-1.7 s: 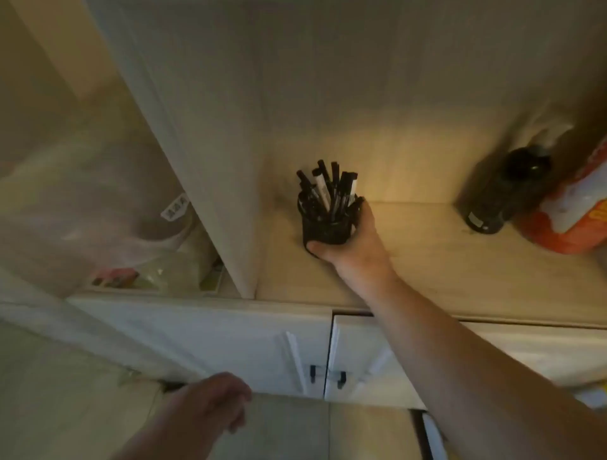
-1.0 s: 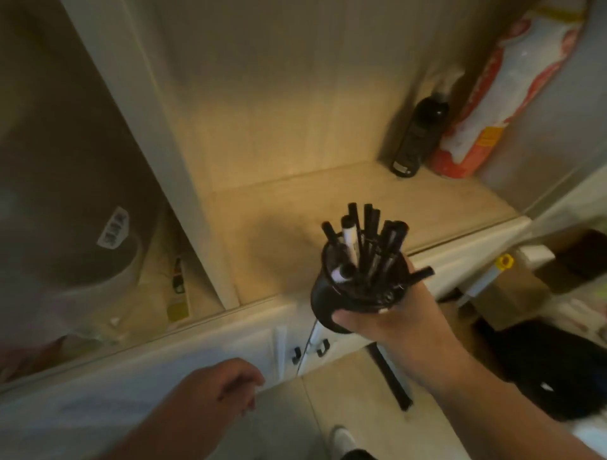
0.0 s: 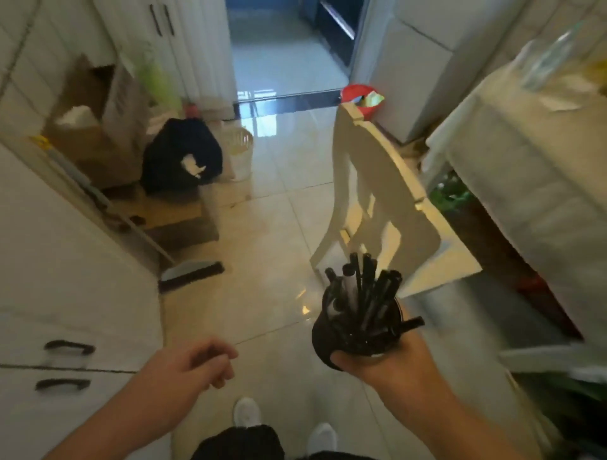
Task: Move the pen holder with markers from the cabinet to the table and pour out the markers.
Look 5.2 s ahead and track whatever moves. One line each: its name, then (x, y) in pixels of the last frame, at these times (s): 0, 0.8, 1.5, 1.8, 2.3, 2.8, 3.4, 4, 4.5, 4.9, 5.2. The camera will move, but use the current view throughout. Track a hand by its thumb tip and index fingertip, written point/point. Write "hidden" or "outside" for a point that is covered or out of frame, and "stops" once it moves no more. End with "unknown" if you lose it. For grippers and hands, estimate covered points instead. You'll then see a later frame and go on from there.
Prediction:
black mesh pen holder: (351, 332) outside outside outside outside outside outside outside outside stops
bunch of black and white markers: (366, 294) outside outside outside outside outside outside outside outside outside outside
left hand: (223, 363)/(238, 365) (418, 396)/(422, 402) (591, 400)/(602, 413) outside outside outside outside outside (606, 128)/outside (605, 128)/outside outside
right hand: (333, 360)/(344, 307) outside outside outside outside outside outside outside outside outside outside

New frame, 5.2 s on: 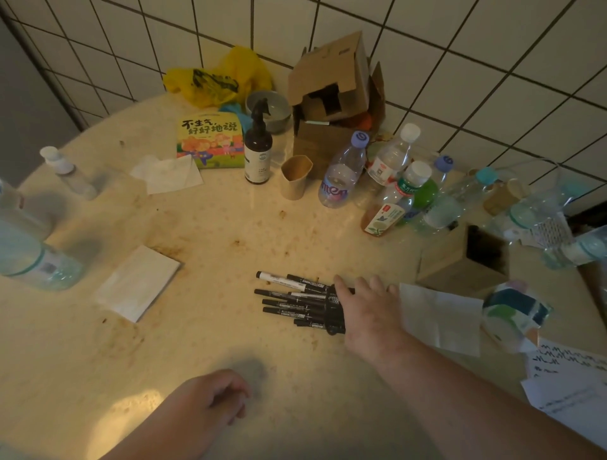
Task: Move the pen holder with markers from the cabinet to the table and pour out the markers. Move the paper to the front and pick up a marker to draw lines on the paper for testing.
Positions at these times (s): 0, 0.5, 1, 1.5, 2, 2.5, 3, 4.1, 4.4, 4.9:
black mesh pen holder: (336, 309) (358, 318) (400, 329) (417, 329) (410, 333) stops
bunch of black and white markers: (299, 303) (308, 305) (319, 304) stops
white paper sheet with a few squiggly lines: (571, 405) (571, 405) (571, 405) (571, 405) (571, 405) (571, 405) (571, 405) outside outside (484, 417)
left hand: (240, 395)/(249, 404) (250, 393)/(259, 402) (274, 401)/(288, 409) (312, 452)/outside (331, 450)/outside outside outside outside outside outside
right hand: (344, 331)/(338, 268) (371, 334)/(361, 274) (396, 347)/(403, 299) (405, 356)/(428, 314) outside outside outside outside outside outside

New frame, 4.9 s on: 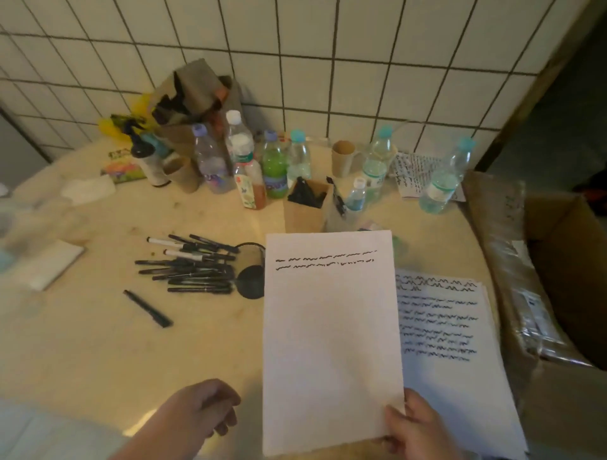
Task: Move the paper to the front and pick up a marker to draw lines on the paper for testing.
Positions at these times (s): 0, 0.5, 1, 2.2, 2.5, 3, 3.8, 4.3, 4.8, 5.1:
white paper sheet with a few squiggly lines: (332, 340) (283, 328) (215, 328) (122, 285) (99, 335) (70, 402) (136, 345) (107, 351) stops
black marker: (148, 309) (148, 309) (148, 309) (148, 309) (148, 309) (148, 309) (148, 309) (137, 286) (117, 303) (118, 311)
left hand: (225, 407)/(235, 413) (190, 361)/(204, 368) (129, 313)/(144, 330) (97, 268)/(97, 254) (84, 275)/(88, 265) (57, 353)/(69, 351) (132, 306)/(134, 297) (127, 298)/(131, 294) (117, 303)/(125, 300) (89, 321)/(90, 324)
right hand: (383, 412)/(374, 399) (334, 401)/(331, 388) (274, 387)/(267, 371) (182, 268)/(187, 243) (160, 293)/(165, 267) (149, 391)/(131, 390) (194, 306)/(195, 295) (145, 289)/(149, 290) (114, 295)/(112, 304) (128, 297)/(124, 308)

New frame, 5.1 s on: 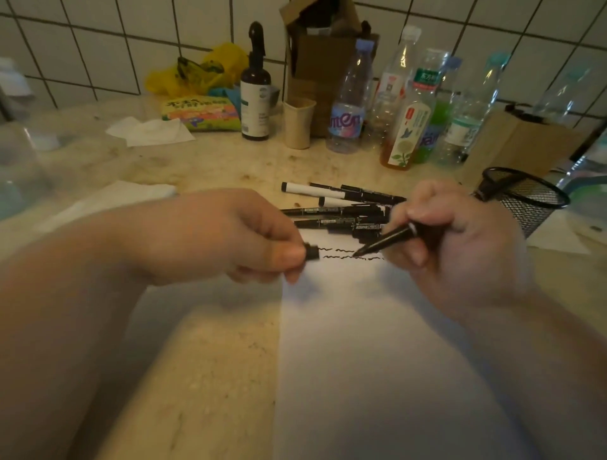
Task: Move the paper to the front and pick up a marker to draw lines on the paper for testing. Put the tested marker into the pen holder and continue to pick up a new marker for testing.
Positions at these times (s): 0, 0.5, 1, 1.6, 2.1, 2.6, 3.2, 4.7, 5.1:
black mesh pen holder: (524, 199) (524, 199) (524, 199) (524, 199) (524, 199) (524, 199) (524, 199) (462, 193) (478, 190)
black marker: (417, 228) (372, 238) (365, 242) (379, 237) (395, 215) (367, 222) (409, 184) (483, 154) (483, 156)
left hand: (320, 264)/(302, 282) (298, 214)/(298, 232) (301, 220)/(300, 240) (301, 219)/(299, 240) (306, 226)/(315, 220) (320, 232)/(319, 248) (322, 208)/(316, 245) (310, 231)/(307, 250) (309, 231)/(309, 245)
right hand: (396, 215)/(408, 230) (340, 235)/(333, 246) (333, 240)/(327, 248) (348, 235)/(342, 245) (391, 198)/(366, 207) (369, 215)/(352, 219) (410, 171)/(386, 181) (465, 174)/(478, 174) (482, 180)/(492, 175)

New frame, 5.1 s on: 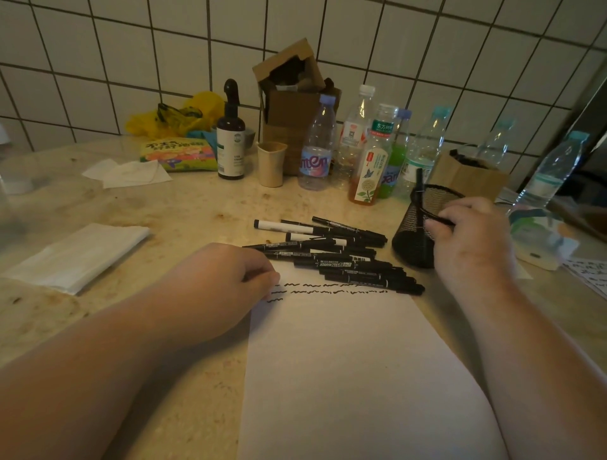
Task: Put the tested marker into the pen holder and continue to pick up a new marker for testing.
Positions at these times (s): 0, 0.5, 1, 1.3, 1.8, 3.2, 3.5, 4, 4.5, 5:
black mesh pen holder: (422, 228) (392, 232) (394, 226) stops
black marker: (419, 201) (405, 207) (386, 214) stops
black marker: (376, 281) (376, 281) (363, 287) (402, 287) (341, 250) (345, 283) (348, 283) (370, 269) (360, 263) (342, 270)
left hand: (275, 269)/(276, 282) (277, 271)/(276, 283) (276, 269)/(277, 277) (275, 271)/(278, 280) (286, 261)/(288, 279) (276, 263)/(274, 274) (276, 261)/(273, 273) (277, 268)/(278, 267) (282, 269)/(291, 259) (289, 271)/(287, 290)
right hand: (429, 217)/(438, 212) (406, 220)/(407, 209) (360, 287)/(354, 274) (373, 261)/(363, 260) (323, 234)/(314, 255) (325, 276)/(317, 286) (326, 277)/(320, 290) (351, 258)/(343, 270) (355, 247)/(340, 254) (333, 267)/(325, 266)

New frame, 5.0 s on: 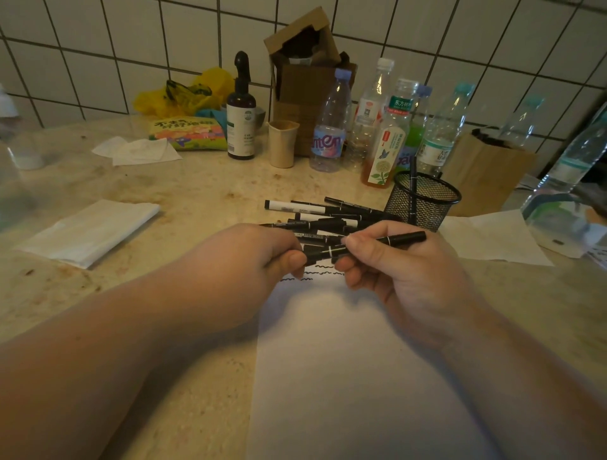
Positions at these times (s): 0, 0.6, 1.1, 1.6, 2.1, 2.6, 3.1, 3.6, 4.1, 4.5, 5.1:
black marker: (360, 248) (477, 184) hidden hidden hidden hidden hidden hidden hidden hidden hidden
black marker: hidden (379, 264) (379, 264) (395, 262) (371, 240) (378, 253) (403, 237) (380, 257) (379, 257) (390, 248) (373, 244)
left hand: (303, 249)/(300, 269) (289, 247)/(295, 247) (285, 246)/(294, 248) (287, 248)/(294, 253) (323, 270)/(325, 251) (334, 262)/(331, 264) (301, 228)/(304, 247) (291, 250)/(291, 256) (290, 248)/(288, 256) (294, 249)/(294, 257) (292, 238)/(279, 269)
right hand: (350, 245)/(341, 244) (485, 178)/(462, 165) (384, 245)/(377, 236) (370, 263)/(369, 258) (362, 236)/(355, 235) (364, 239)/(344, 239) (390, 228)/(374, 239) (356, 251)/(350, 263) (359, 251)/(351, 262) (371, 240)/(363, 249) (373, 230)/(362, 235)

